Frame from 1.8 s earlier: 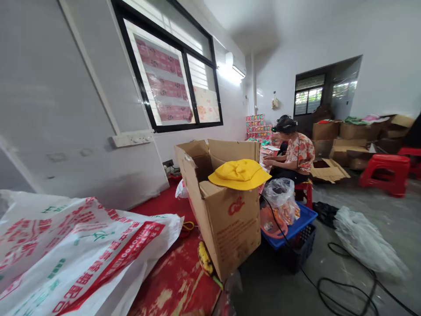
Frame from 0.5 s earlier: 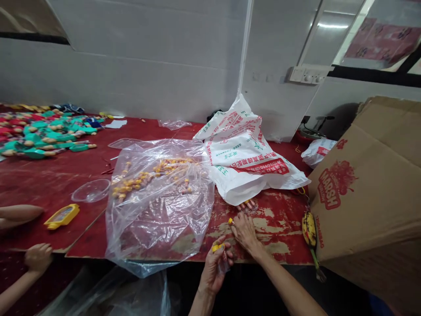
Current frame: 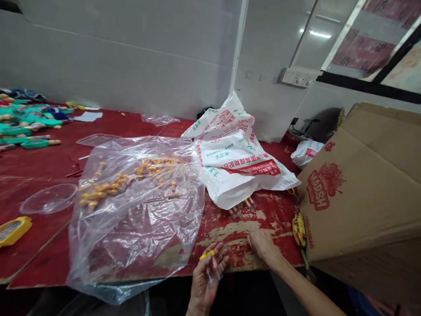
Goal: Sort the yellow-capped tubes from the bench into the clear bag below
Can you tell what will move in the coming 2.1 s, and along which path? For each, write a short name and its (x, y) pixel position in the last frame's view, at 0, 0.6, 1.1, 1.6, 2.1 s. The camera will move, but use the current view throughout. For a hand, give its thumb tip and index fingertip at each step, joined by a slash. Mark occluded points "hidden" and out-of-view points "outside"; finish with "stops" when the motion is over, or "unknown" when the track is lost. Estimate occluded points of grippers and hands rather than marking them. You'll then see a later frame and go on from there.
bunch of yellow-capped tubes: (211, 265) (211, 265) (213, 268) (216, 265) (219, 272)
right hand: (253, 240)/(252, 248) (222, 242)/(219, 241) (231, 226)/(230, 224) (251, 234)/(251, 240) (228, 252)/(221, 250)

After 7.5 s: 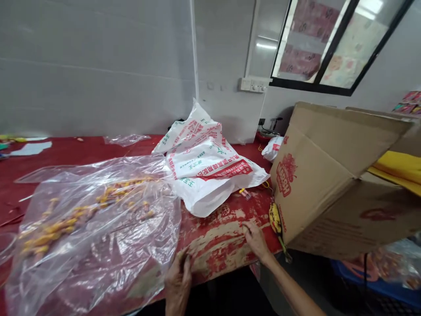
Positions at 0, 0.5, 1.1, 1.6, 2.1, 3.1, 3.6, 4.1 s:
pair of yellow-capped tubes: (245, 193) (241, 194) (214, 243) (210, 257) (199, 263) (174, 279) outside hidden
left hand: (187, 259)/(186, 250) (196, 255)/(197, 249) (220, 250)/(220, 243) (198, 266)/(203, 263) (216, 249)/(214, 256) (172, 286)/(176, 278) outside outside
right hand: (245, 229)/(239, 225) (242, 199)/(243, 192) (217, 253)/(220, 234) (224, 250)/(222, 250) (224, 243)/(223, 249) (184, 299)/(182, 274) (188, 286)/(182, 282) (206, 261)/(201, 259)

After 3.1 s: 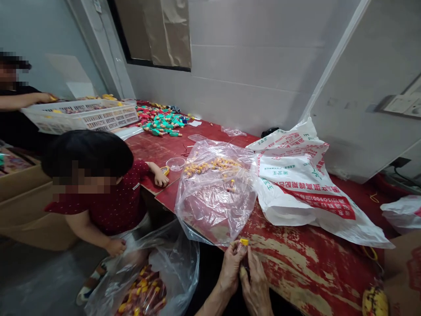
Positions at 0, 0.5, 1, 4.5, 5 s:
pair of yellow-capped tubes: (243, 244) (149, 268) hidden hidden hidden
left hand: (246, 247)/(244, 244) (157, 260)/(151, 262) (151, 263)/(150, 263) (202, 212)/(207, 204) unknown
right hand: (243, 265)/(246, 247) (247, 259)/(242, 252) (262, 256)/(257, 251) (264, 189)/(260, 191) unknown

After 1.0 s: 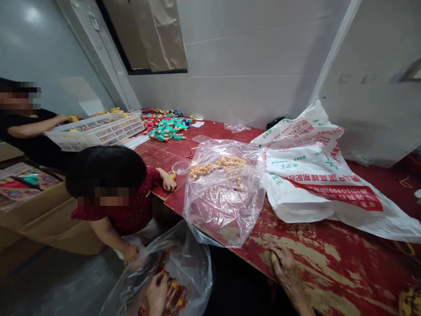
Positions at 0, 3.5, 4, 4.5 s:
left hand: (165, 266)/(165, 267) (210, 213)/(215, 204) unknown
right hand: (275, 256)/(269, 249) (270, 186)/(266, 188) unknown

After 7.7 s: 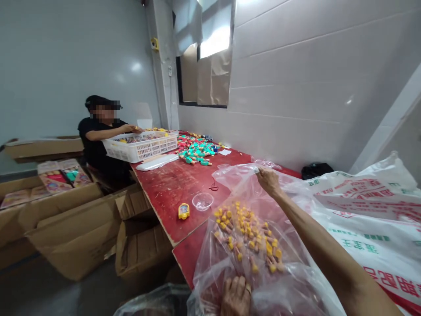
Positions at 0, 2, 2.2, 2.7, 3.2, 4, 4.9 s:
clear plastic bag of yellow caps: (253, 241) (253, 237) (255, 243) (258, 242) (253, 241) (251, 227) (269, 257)
left hand: (249, 298)/(250, 286) (249, 298)/(252, 291) (251, 306)/(255, 292) (246, 302)/(254, 281) (244, 297)/(253, 280) (233, 209)/(232, 210) outside
right hand: (257, 167)/(256, 171) (264, 144)/(267, 152) (262, 136)/(265, 143) (260, 118)/(263, 129) outside (304, 270)/(292, 250) outside

